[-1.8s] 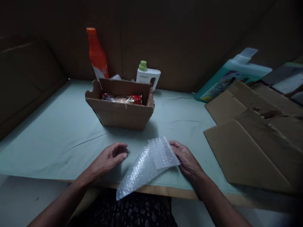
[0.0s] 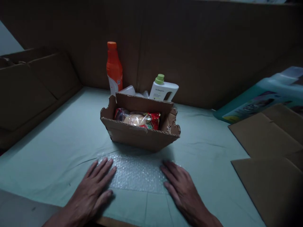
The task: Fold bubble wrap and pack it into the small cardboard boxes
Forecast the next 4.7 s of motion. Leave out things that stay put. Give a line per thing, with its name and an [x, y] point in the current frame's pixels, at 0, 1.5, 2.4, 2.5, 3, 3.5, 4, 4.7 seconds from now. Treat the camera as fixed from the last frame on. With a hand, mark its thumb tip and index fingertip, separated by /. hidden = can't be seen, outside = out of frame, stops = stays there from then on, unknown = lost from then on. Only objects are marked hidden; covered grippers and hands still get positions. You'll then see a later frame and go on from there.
bubble wrap strip: [136, 173] [140, 197] [129, 173] [131, 170] [130, 172] [132, 179] [132, 173] [149, 185]
left hand: [112, 189]/[119, 169] [115, 145]/[118, 139] [118, 186]/[121, 162] [118, 183]/[120, 160] [118, 193]/[123, 177] [121, 195]/[125, 178] [115, 178]/[114, 161] [134, 163]/[138, 140]
right hand: [165, 181]/[159, 168] outside/[157, 204] [147, 214]/[146, 187] [144, 213]/[137, 197] [140, 195]/[133, 187] [139, 197]/[133, 189] [137, 178]/[134, 169] [151, 184]/[150, 179]

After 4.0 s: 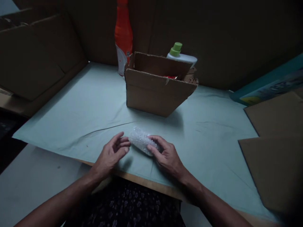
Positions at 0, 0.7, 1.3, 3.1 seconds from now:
small cardboard box with clear-and-red snack pack: [158, 85] [158, 85] [159, 85] [98, 87]
bubble wrap strip: [142, 141] [158, 149] hidden hidden
left hand: [127, 143]/[125, 132] [147, 130]/[153, 105] [142, 93]/[150, 91] [89, 110]/[85, 100]
right hand: [147, 145]/[144, 138] [160, 149]/[159, 146] unknown

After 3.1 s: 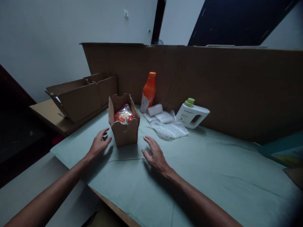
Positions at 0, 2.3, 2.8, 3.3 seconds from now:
small cardboard box with red snack bag: outside outside outside [210, 166]
right hand: [142, 152]/[140, 139] [180, 173]/[181, 165] outside outside

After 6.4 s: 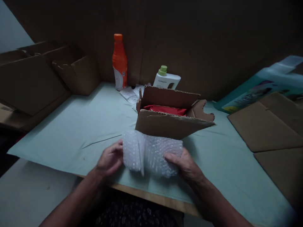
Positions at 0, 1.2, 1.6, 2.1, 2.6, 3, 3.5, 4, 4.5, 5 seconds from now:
small cardboard box with red snack bag: [170, 115] [170, 115] [170, 115] [173, 112] [171, 109] [169, 104] stops
bubble wrap strip: [151, 155] [158, 151] [158, 153] [160, 150] [160, 150] [160, 150] [160, 154] [148, 171] [148, 164] [154, 155]
right hand: [165, 154]/[160, 151] [167, 157]/[163, 149] [194, 157]/[189, 150] [189, 144]/[186, 139] [175, 131]/[176, 130] [188, 141]/[189, 127] [191, 149]/[193, 141] [164, 131]/[159, 125] [151, 218]/[145, 186] [162, 169]/[168, 148]

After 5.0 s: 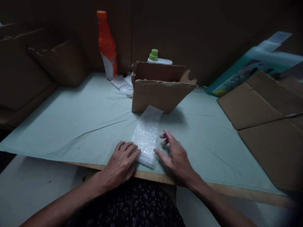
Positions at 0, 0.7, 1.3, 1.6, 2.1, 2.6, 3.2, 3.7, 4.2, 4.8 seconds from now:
small cardboard box with red snack bag: [160, 88] [160, 88] [160, 88] [160, 88] [160, 88] [165, 90] [163, 83] [163, 83] [161, 89] [143, 98]
bubble wrap strip: [147, 137] [152, 129] [152, 131] [150, 136] [168, 129] [161, 74] [140, 86] [143, 87] [141, 85] [117, 95]
left hand: [132, 161]/[143, 152] [142, 139]/[144, 131] [144, 131]/[144, 124] [144, 137]/[135, 125] [149, 112]/[146, 88] [139, 99]/[146, 93] [139, 99]/[146, 91] [139, 98]/[145, 91] [142, 103]/[134, 86] [120, 114]/[115, 101]
right hand: [155, 150]/[160, 130] [151, 152]/[149, 142] [154, 146]/[150, 135] [155, 139]/[151, 133] [173, 130]/[167, 126] [163, 67]/[163, 74] [143, 87]/[142, 88] [141, 88]/[140, 89] [175, 101]/[176, 97] [159, 121]/[159, 114]

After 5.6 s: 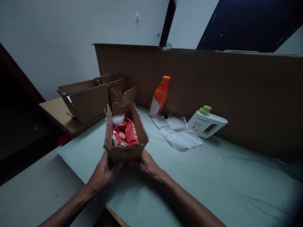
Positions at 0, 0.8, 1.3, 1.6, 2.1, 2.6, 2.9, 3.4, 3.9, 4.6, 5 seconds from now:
small cardboard box with red snack bag: [125, 134] [101, 102] [190, 145] stops
bubble wrap strip: [118, 119] [110, 103] hidden hidden hidden hidden hidden hidden hidden hidden hidden
small cardboard box with red and pink packets: outside outside outside outside outside outside [265, 203] [250, 198] [247, 197] [243, 170] [243, 170]
bubble wrap strip: [184, 139] [184, 139] [184, 139] [184, 139] [184, 139] [184, 139] [184, 139] [184, 139] [184, 139] [182, 142] [180, 169]
left hand: [119, 162]/[116, 147] [94, 133]/[87, 126] unknown
right hand: [129, 163]/[131, 142] [105, 143]/[109, 127] [105, 159]/[107, 152] [150, 187]/[149, 179] outside outside outside outside outside [248, 205]/[250, 199] [246, 204]/[251, 198]

